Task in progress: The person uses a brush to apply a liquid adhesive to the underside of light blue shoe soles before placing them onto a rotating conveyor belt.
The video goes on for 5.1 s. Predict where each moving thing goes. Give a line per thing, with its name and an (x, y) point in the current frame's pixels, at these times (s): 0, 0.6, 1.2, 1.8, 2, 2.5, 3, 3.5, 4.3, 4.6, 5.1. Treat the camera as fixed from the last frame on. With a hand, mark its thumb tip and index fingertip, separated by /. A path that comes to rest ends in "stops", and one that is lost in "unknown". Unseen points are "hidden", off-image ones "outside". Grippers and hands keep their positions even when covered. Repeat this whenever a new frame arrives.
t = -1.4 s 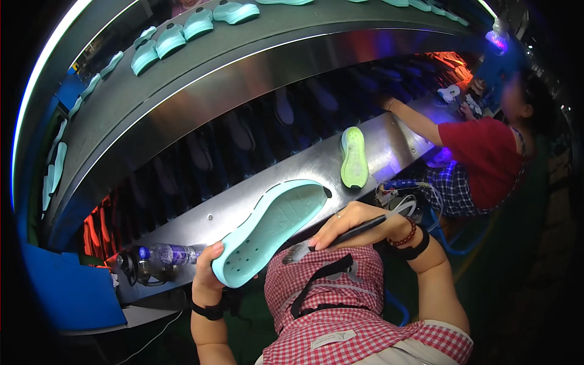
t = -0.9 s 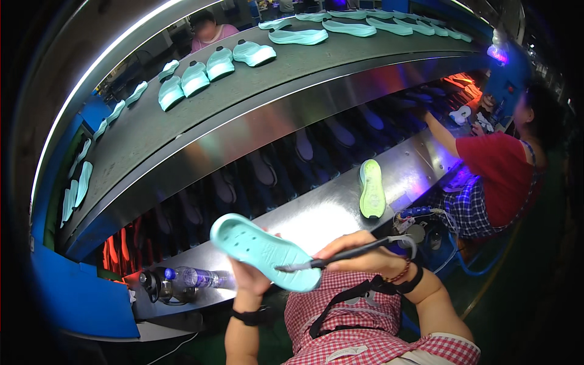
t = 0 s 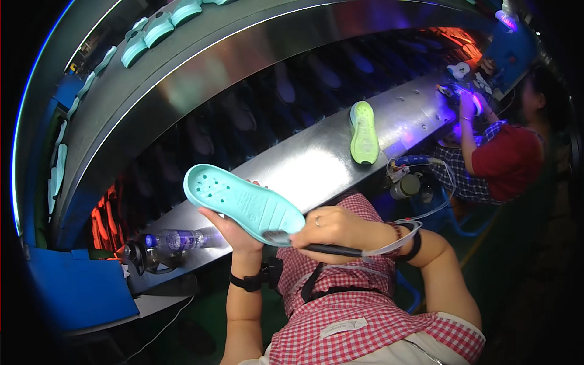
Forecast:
light blue shoe sole: (245, 206) (242, 209) (233, 206) (229, 202) (237, 174) (239, 165) (263, 159) (318, 211) (299, 198) (300, 192) (68, 145)
black glue brush with hose: (319, 246) (314, 238) (328, 212) (324, 216) (316, 210) (324, 235) (342, 249) (354, 242) (341, 218) (355, 154) (347, 176)
left hand: (200, 208)/(235, 177) (196, 216)/(235, 175) (181, 220)/(216, 171) (175, 212)/(221, 164) (201, 215)/(243, 169) (211, 207)/(247, 170) (223, 193)/(261, 168) (281, 210)/(299, 205) (265, 206)/(289, 198) (270, 201)/(292, 195) (62, 192)/(72, 157)
right hand: (307, 244)/(297, 239) (304, 251)/(293, 242) (319, 227)/(307, 216) (322, 228)/(310, 218) (321, 213)/(309, 205) (316, 250)/(303, 236) (333, 262)/(323, 253) (353, 249)/(338, 248) (342, 232)/(326, 222) (344, 161)/(337, 151) (358, 173)/(345, 167)

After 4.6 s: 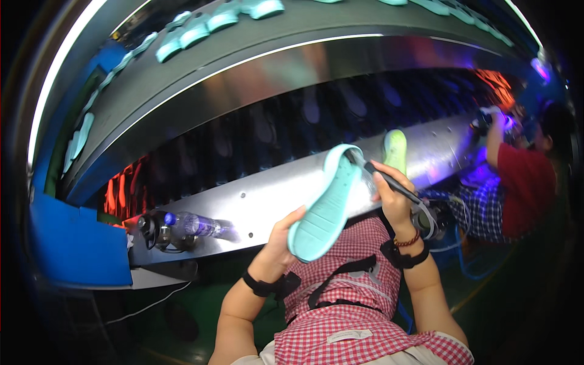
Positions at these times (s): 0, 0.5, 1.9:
light blue shoe sole: (327, 203) (107, 107) (182, 35)
black glue brush with hose: (383, 177) (372, 196) (377, 195)
left hand: (297, 206)/(318, 205) (89, 149)/(108, 119) (179, 56)/(185, 50)
right hand: (372, 181)/(368, 171) (383, 195)/(373, 187) (381, 196)/(374, 193)

